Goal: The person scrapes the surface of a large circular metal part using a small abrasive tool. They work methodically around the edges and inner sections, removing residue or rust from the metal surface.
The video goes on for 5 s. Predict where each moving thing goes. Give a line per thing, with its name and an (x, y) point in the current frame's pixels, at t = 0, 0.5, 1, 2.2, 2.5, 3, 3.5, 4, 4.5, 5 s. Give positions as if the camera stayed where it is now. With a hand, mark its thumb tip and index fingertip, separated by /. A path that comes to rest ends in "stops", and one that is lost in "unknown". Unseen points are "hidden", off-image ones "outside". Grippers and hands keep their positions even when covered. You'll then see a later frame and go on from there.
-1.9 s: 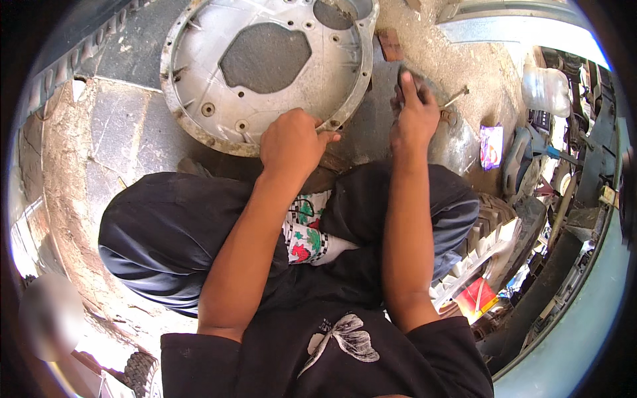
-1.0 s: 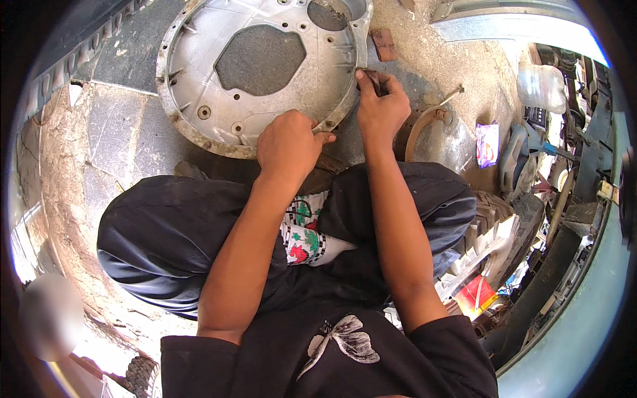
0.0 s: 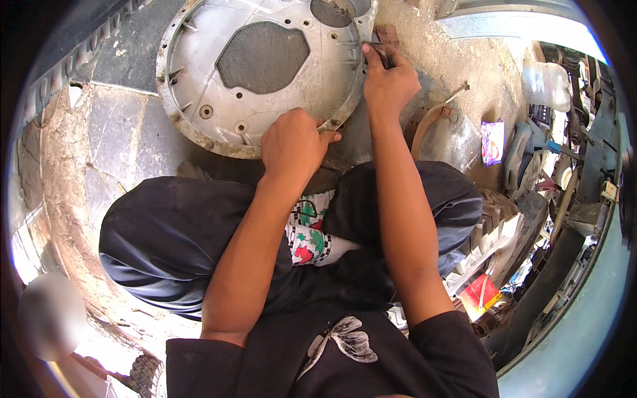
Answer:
folded piece of sandpaper: (379, 54) (374, 58) (373, 32) (385, 33) (389, 18) (376, 27) (389, 23) (385, 8) (394, 33) (384, 14)
right hand: (363, 58)/(375, 58) (360, 51)/(370, 51) (354, 29)/(368, 29) (367, 28)/(375, 32) (372, 8)/(382, 14) (361, 15)/(372, 21) (371, 15)/(381, 21) (368, 3)/(380, 9) (389, 14)/(388, 21) (365, 5)/(377, 13)

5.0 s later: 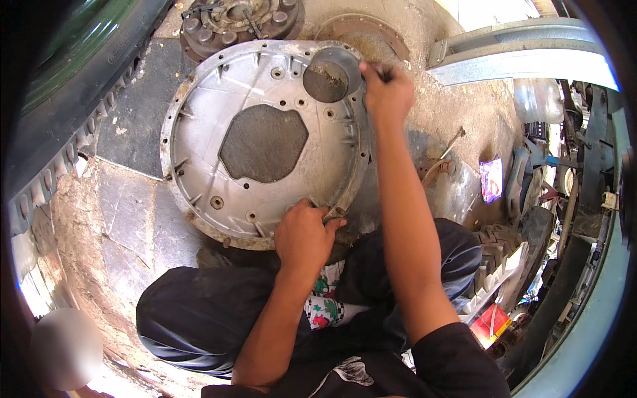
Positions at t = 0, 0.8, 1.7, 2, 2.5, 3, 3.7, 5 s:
folded piece of sandpaper: (380, 72) (378, 45) (370, 44) (370, 44) (376, 58) (390, 171) (346, 187) (341, 183)
left hand: (343, 222)/(324, 212) (347, 225)/(329, 214) (343, 222)/(326, 211) (343, 223)/(325, 213) (343, 220)/(323, 207) (340, 203)/(323, 178) (326, 202)/(327, 189) (333, 197)/(332, 179)
right hand: (360, 64)/(372, 70) (359, 41)/(371, 45) (351, 46)/(363, 50) (349, 45)/(362, 49) (356, 49)/(363, 59) (397, 172)/(389, 154) (356, 188)/(344, 169) (363, 178)/(343, 160)

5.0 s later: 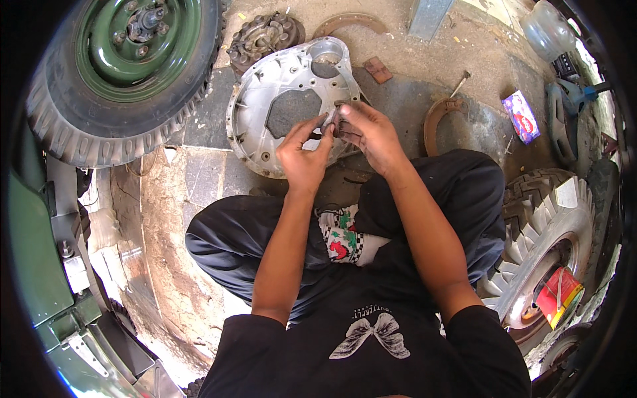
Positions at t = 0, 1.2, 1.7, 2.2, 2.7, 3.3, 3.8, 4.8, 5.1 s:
folded piece of sandpaper: (332, 117) (342, 118) (336, 114) (334, 118) (338, 118) (371, 128) (375, 136) (381, 120) (381, 123)
left hand: (328, 128)/(322, 114) (339, 132)/(337, 116) (331, 127)/(322, 111) (337, 130)/(329, 115) (343, 129)/(330, 118) (349, 155)/(340, 151) stops
right hand: (344, 109)/(336, 106) (348, 109)/(340, 105) (340, 115)/(336, 110) (336, 120)/(333, 111) (339, 118)/(337, 113) (354, 130)/(369, 125) (358, 134)/(370, 132) (359, 121)/(377, 120) (359, 122)/(377, 122)

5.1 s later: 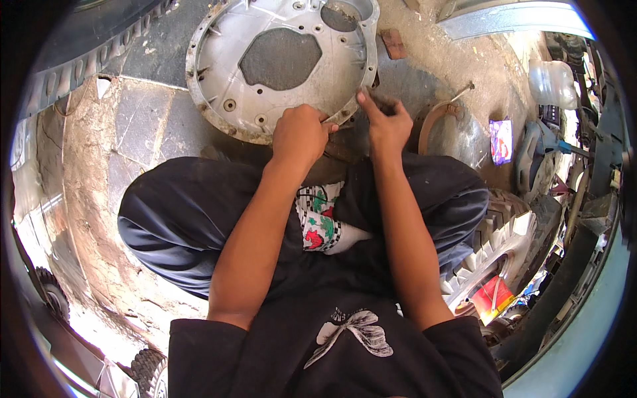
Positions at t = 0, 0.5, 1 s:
folded piece of sandpaper: (380, 100) (382, 97) (387, 76)
right hand: (359, 92)/(372, 96) (359, 85)/(374, 91) (366, 67)/(381, 75)

